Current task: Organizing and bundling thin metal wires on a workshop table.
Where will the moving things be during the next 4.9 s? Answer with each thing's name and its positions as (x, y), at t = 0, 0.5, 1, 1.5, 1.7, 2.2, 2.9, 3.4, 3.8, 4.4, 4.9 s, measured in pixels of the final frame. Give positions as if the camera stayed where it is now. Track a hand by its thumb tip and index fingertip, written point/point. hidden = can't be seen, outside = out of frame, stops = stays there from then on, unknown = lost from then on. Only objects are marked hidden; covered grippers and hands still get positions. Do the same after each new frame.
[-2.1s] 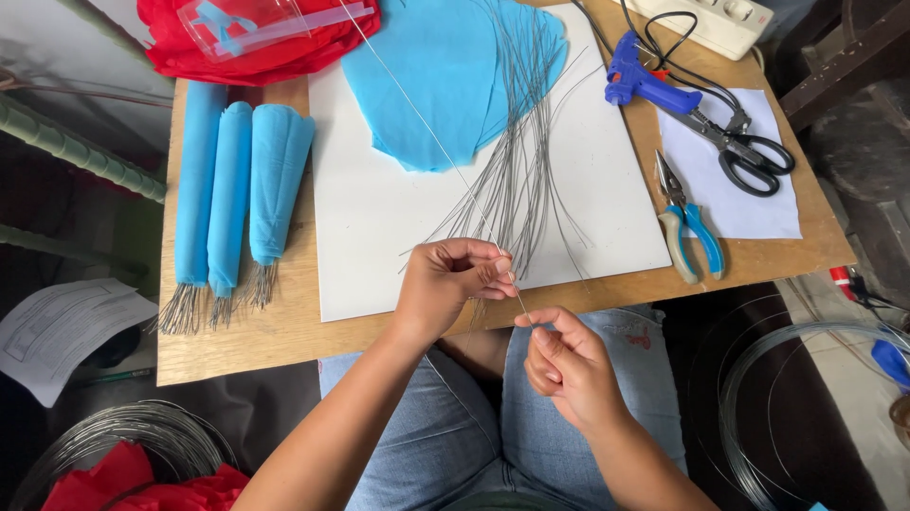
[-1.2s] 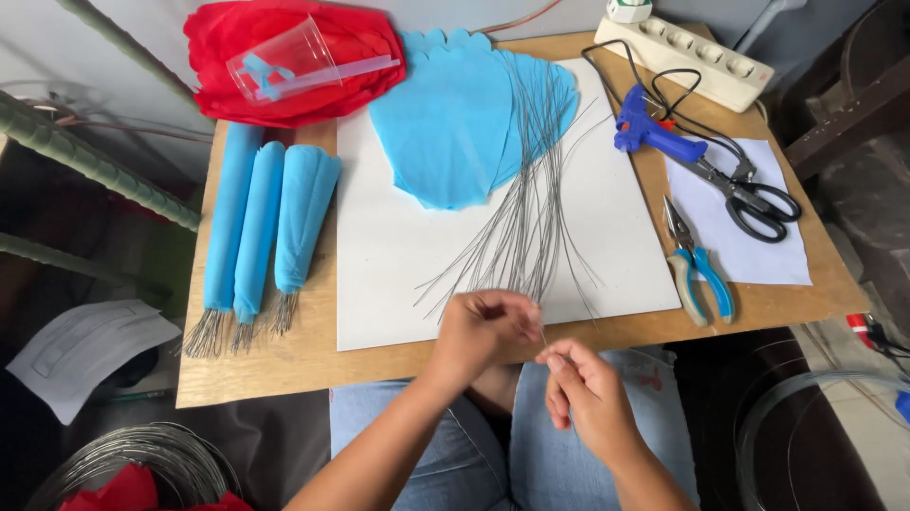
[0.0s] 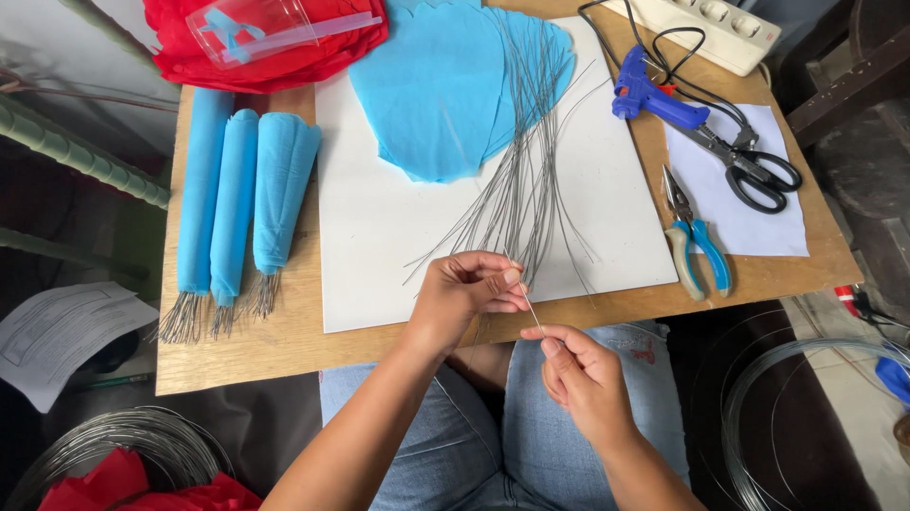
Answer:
thin metal wire strand: (509, 255) (490, 242) (489, 243) (515, 261) (514, 253) (508, 257) (485, 239) (469, 190) (483, 195) (432, 272) (507, 305)
left hand: (516, 275)/(518, 272) (498, 260)/(500, 254) (501, 258)/(500, 255) (522, 273)/(521, 272) (520, 268)/(520, 267) (518, 265)/(516, 261) (485, 241)/(485, 233) (493, 248)/(492, 242) (520, 279)/(514, 271) (427, 254)/(426, 243) (509, 308)/(506, 302)
right hand: (547, 344)/(524, 335) (550, 344)/(524, 340) (545, 349)/(519, 347) (544, 337)/(518, 330) (547, 334)/(524, 326) (549, 334)/(525, 325) (541, 347)/(513, 344) (544, 352)/(523, 314) (545, 340)/(525, 342) (561, 382)/(548, 401) (575, 363)/(571, 352)

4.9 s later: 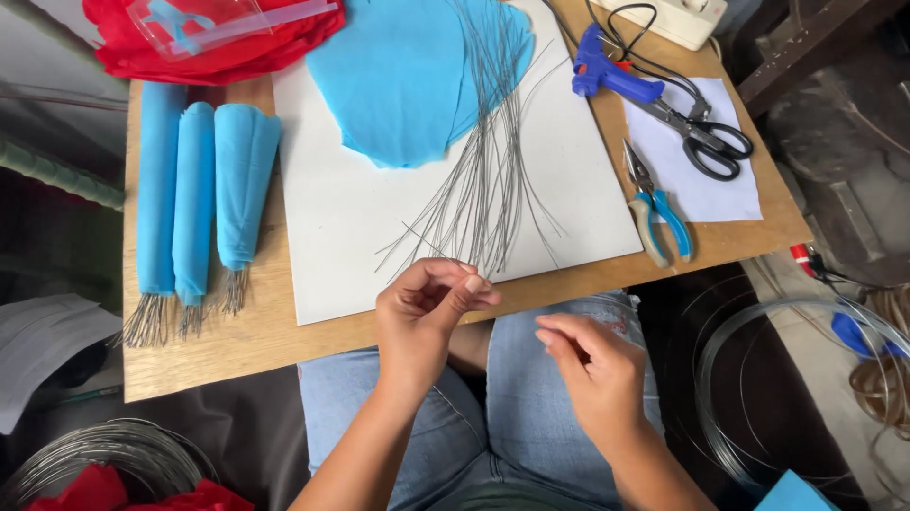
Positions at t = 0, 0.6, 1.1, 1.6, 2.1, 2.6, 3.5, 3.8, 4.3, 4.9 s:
thin metal wire strand: (476, 281) (478, 293) (452, 268) (386, 239) (383, 244) (426, 262) (424, 273) (415, 260) (442, 258) (456, 263)
left hand: (477, 283)/(474, 278) (506, 312)/(502, 293) (471, 295)/(473, 281) (363, 224)/(355, 210) (341, 214)/(336, 206) (290, 222)/(295, 215) (377, 259)/(382, 249) (359, 247)/(357, 240) (458, 274)/(462, 272) (467, 274)/(473, 271)
right hand: (546, 334)/(542, 324) (525, 342)/(516, 336) (521, 346)/(506, 345) (530, 356)/(513, 362) (545, 364)/(530, 373) (618, 337)/(607, 345) (634, 340)/(610, 294) (562, 344)/(546, 359) (529, 365)/(521, 386) (521, 351)/(504, 362)

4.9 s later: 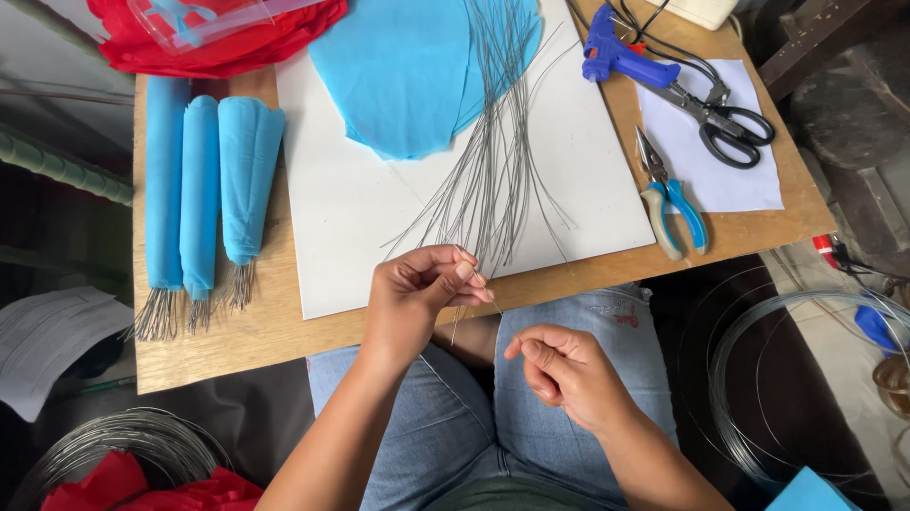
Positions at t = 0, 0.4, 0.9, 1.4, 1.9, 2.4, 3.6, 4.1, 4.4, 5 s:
thin metal wire strand: (458, 255) (458, 220) (442, 177) (413, 166) (399, 175) (402, 160) (404, 175) (403, 168) (403, 163) (539, 277)
left hand: (468, 268)/(475, 264) (475, 256)/(481, 252) (463, 234)/(467, 228) (457, 244)/(460, 241) (434, 225)/(438, 222) (448, 232)/(451, 229) (452, 229)/(454, 232) (468, 240)/(469, 242) (456, 233)/(458, 233) (521, 336)/(520, 345)
right hand: (525, 345)/(508, 356) (519, 334)/(504, 349) (494, 306)/(477, 318) (499, 307)/(482, 316) (499, 312)/(482, 320) (502, 313)/(485, 324) (511, 316)/(491, 311) (514, 310)/(496, 302) (520, 312)/(492, 309) (565, 222)/(549, 216)

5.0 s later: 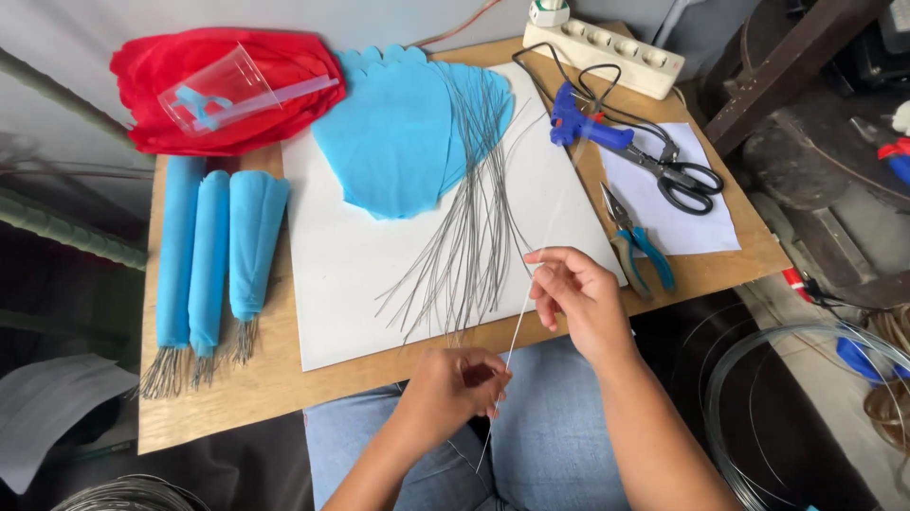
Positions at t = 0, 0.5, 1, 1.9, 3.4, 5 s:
thin metal wire strand: (520, 319) (525, 313) (520, 323) (400, 282) (347, 349) (472, 297)
coil of silver wire: (813, 419) (813, 419) (813, 419) (813, 419) (819, 422) (792, 408)
left hand: (507, 377)/(507, 385) (453, 439)/(459, 439) (452, 443)/(454, 444) (452, 340)/(457, 335) (356, 377)/(378, 371) (464, 291)/(474, 289)
right hand: (540, 269)/(526, 265) (551, 257)/(542, 281) (539, 264)/(533, 288) (545, 361)/(522, 360) (902, 366)/(904, 371) (692, 415)/(674, 394)

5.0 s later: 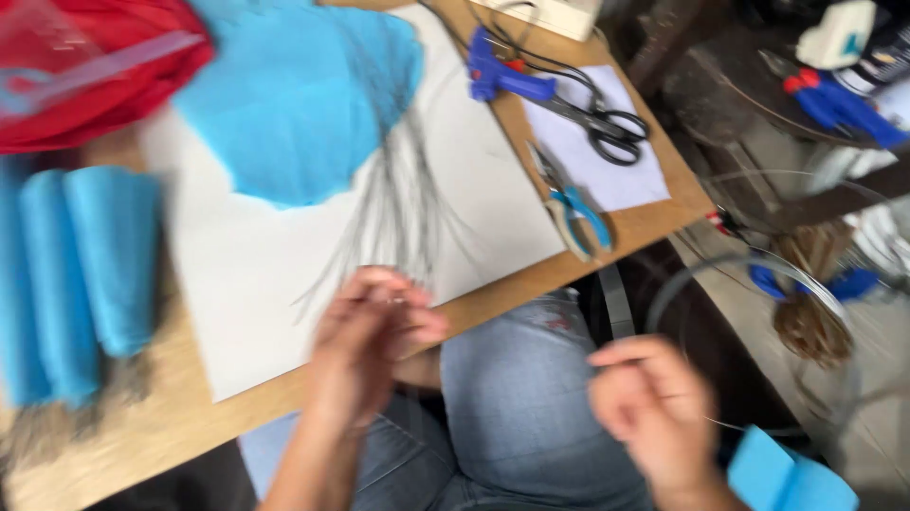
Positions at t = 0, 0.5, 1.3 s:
thin metal wire strand: (395, 298) (385, 326) (316, 273)
left hand: (384, 294)/(395, 290) (357, 304)/(378, 270) (333, 293)/(337, 271)
right hand: (638, 390)/(619, 367) (454, 427)/(446, 429) (466, 417)/(443, 421)

